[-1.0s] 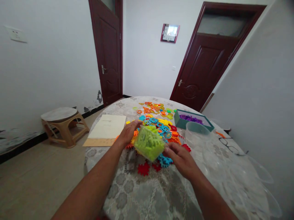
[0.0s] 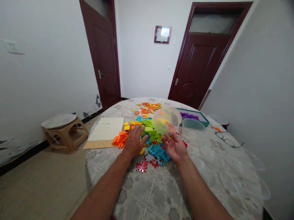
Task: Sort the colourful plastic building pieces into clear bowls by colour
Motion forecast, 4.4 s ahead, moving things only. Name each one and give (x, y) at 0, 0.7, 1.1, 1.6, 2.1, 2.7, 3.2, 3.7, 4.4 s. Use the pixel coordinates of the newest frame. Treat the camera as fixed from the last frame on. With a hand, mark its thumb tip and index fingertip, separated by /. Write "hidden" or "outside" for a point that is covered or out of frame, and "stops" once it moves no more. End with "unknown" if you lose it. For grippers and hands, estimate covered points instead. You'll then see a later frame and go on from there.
clear plastic bowl: (181, 131) (252, 137) outside (224, 122) (218, 123) stops
teal cardboard box: (192, 118) (192, 118) (192, 118) (192, 118) (192, 118) (192, 118) (192, 118) (192, 118) (187, 114)
black-framed eyeglasses: (227, 140) (227, 140) (227, 140) (227, 140) (227, 140) (225, 134) (225, 133) hidden hidden
left hand: (146, 136)/(145, 127) (159, 133)/(155, 129) (152, 135)/(150, 131) (157, 137)/(154, 132) (162, 147)/(162, 140) (161, 147)/(161, 140) stops

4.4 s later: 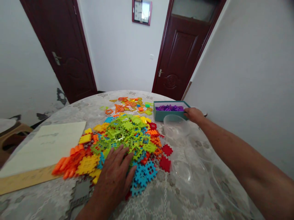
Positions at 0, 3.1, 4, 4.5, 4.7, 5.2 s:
teal cardboard box: (171, 111) (126, 131) (137, 122) (140, 115) (144, 112) (223, 49)
heap of purple building pieces: (170, 108) (128, 179) (112, 152) stops
left hand: (133, 166)/(135, 156) (100, 180)/(94, 163) (107, 180)/(98, 162) (104, 196)/(94, 174) (116, 203)/(109, 177) (110, 193)/(107, 175)
right hand: (185, 114)/(186, 113) (143, 137)/(138, 136) (154, 133)/(147, 127) (155, 127)/(150, 119) (159, 128)/(155, 118) (246, 92)/(245, 79)

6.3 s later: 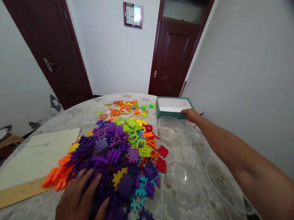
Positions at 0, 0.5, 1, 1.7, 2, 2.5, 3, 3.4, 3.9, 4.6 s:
teal cardboard box: (174, 108) (169, 115) stops
right hand: (186, 115)/(181, 115) (182, 120)/(179, 121) (182, 120)/(179, 119) (187, 125)/(185, 122) (207, 126)/(203, 124) (205, 130)/(205, 130) (188, 132)/(187, 128) (177, 138)/(177, 135) (203, 153)/(198, 150) (201, 157)/(198, 153)

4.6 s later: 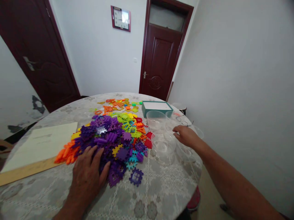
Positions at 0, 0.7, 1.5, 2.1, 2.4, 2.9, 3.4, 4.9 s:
heap of purple building pieces: (104, 138) (104, 138) (104, 138) (104, 138) (104, 138) (105, 136) (108, 129) (111, 129)
clear plastic bowl: (164, 152) (163, 145) stops
left hand: (108, 161)/(105, 148) (107, 162)/(105, 149) (109, 161)/(105, 146) (108, 162)/(105, 148) (112, 168)/(110, 153) (109, 158)/(101, 145) (120, 141)/(115, 129) (123, 142)/(122, 136)
right hand: (175, 134)/(173, 133) (164, 149)/(164, 152) (197, 165)/(196, 155) (195, 162)/(196, 152) (156, 186)/(152, 167) (122, 165)/(123, 150) (131, 141)/(133, 130) (131, 147)/(129, 136)

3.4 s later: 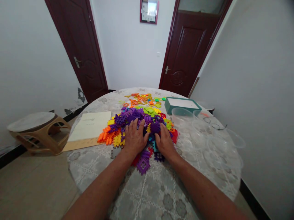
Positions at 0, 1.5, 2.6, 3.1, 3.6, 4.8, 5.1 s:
handful of dark purple building pieces: hidden hidden hidden hidden (149, 147) (152, 147) (171, 132)
left hand: (148, 133)/(144, 121) (151, 133)/(150, 128) (147, 154)/(148, 145) (152, 155)/(152, 148) (142, 147)/(143, 144) (143, 153)/(147, 141) (141, 151)/(144, 146)
right hand: (157, 134)/(160, 123) (158, 139)/(155, 129) (164, 134)/(161, 126) (164, 134)/(161, 129) (159, 146)/(158, 145) (157, 153)/(150, 141) (176, 135)/(169, 133)

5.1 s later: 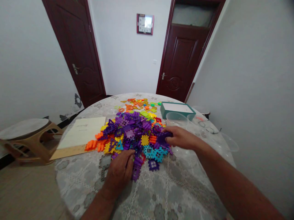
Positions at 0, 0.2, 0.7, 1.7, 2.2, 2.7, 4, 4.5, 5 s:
handful of dark purple building pieces: (164, 137) (172, 113) (173, 111) hidden hidden hidden hidden hidden hidden
handful of light blue building pieces: (154, 153) (154, 153) (154, 153) (154, 151) (154, 152) (152, 150) (147, 161) (159, 183) (159, 182)
yellow square building piece: (145, 140) (145, 140) (145, 140) (145, 140) (145, 140) (148, 144) (150, 146) hidden hidden
left hand: (132, 157)/(135, 153) (132, 158)/(136, 154) (132, 157)/(135, 154) (141, 160)/(143, 155) (149, 156)/(147, 150) (149, 152)/(148, 148) (150, 149)/(148, 147) (158, 155)/(162, 153) (160, 153)/(161, 152)
right hand: (168, 140)/(161, 138) (172, 116)/(171, 113) (173, 102)/(174, 100) (160, 153)/(157, 150) (159, 155)/(156, 153) (158, 155)/(154, 151) (149, 167)/(146, 159) (167, 188)/(159, 183) (168, 188)/(159, 180)

